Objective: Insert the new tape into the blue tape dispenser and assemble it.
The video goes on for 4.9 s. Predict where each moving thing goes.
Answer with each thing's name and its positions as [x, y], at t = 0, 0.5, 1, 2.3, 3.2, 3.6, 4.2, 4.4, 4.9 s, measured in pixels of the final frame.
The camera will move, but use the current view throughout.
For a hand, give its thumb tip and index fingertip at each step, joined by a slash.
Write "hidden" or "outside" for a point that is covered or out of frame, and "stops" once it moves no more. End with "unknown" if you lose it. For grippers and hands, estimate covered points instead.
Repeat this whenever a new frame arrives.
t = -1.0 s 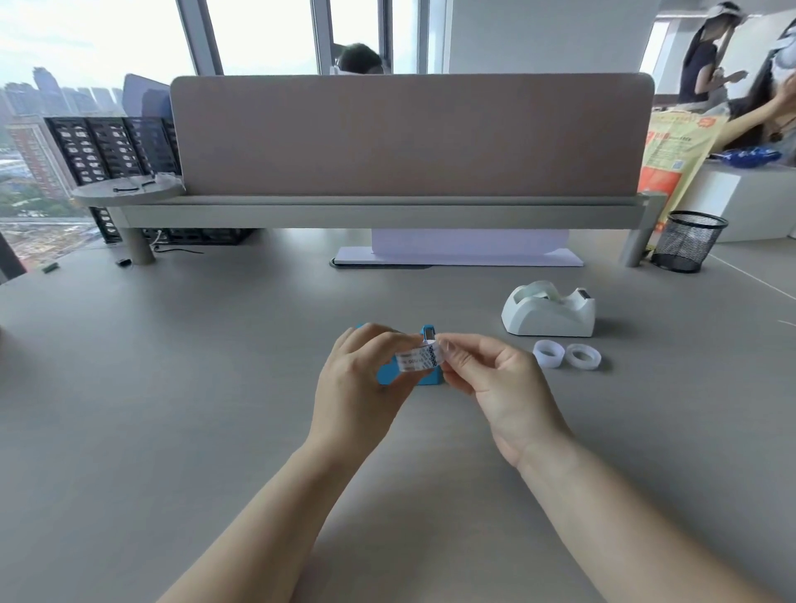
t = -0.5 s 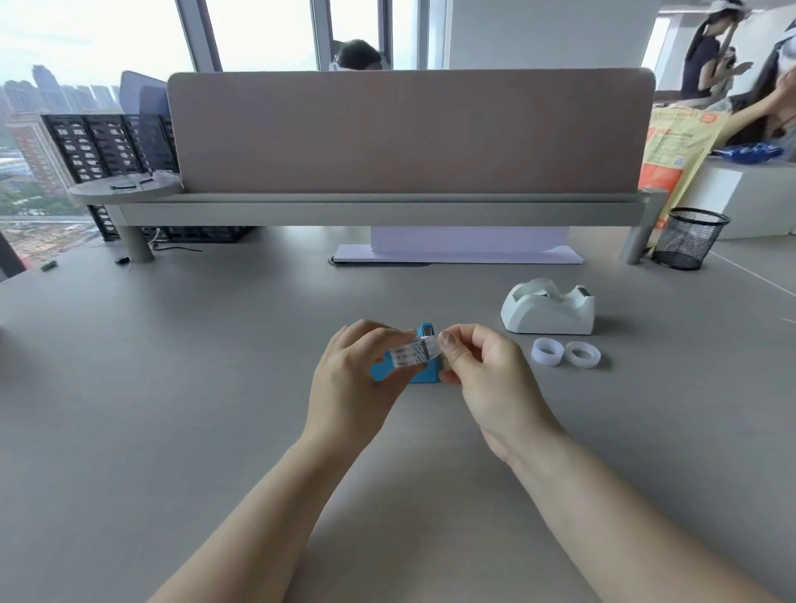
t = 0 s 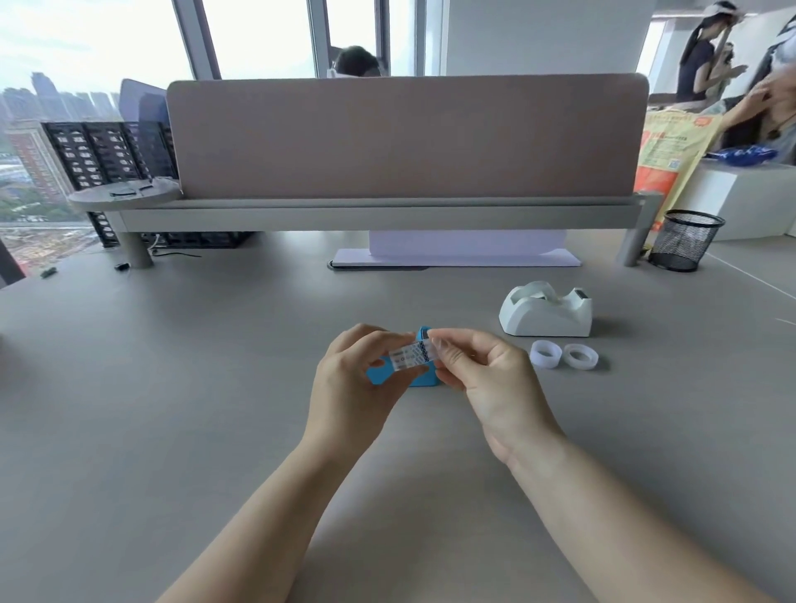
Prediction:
clear tape roll with printed core: [410, 357] [410, 355] [402, 349] [374, 335] stops
left hand: [420, 364]/[414, 337] [418, 365]/[412, 339] [414, 358]/[407, 330] [364, 335]/[372, 309] [368, 335]/[376, 321] [368, 335]/[376, 321] [376, 335]/[378, 319] stops
right hand: [433, 336]/[427, 332] [441, 323]/[435, 331] [423, 326]/[413, 327] [388, 318]/[387, 326] [395, 316]/[393, 326] [397, 314]/[404, 328] [381, 325]/[394, 345] [388, 320]/[404, 340] [413, 323]/[425, 342]

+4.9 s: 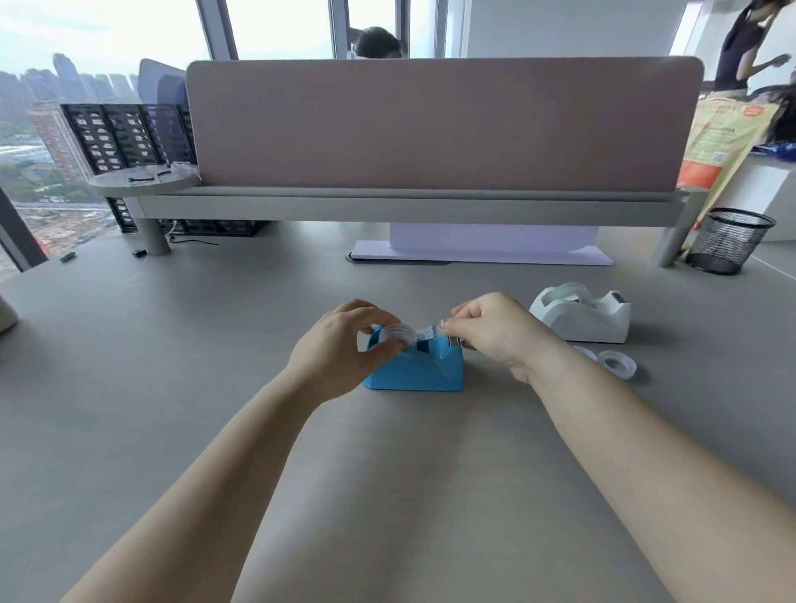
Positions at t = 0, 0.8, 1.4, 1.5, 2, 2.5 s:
clear tape roll with printed core: [397, 336] [400, 336] [400, 336] [400, 336] [401, 335] [445, 304]
blue tape dispenser: [414, 366] [414, 366] [414, 366] [414, 366] [414, 366] [456, 331]
left hand: [401, 338]/[402, 319] [400, 336]/[400, 314] [399, 337]/[399, 314] [398, 337]/[399, 313] [394, 371]/[377, 320] [435, 336]/[425, 300]
right hand: [440, 323]/[452, 344] [480, 327]/[481, 330] [462, 350]/[465, 358] [462, 351]/[462, 361] [487, 353]/[474, 343] [488, 329]/[494, 305]

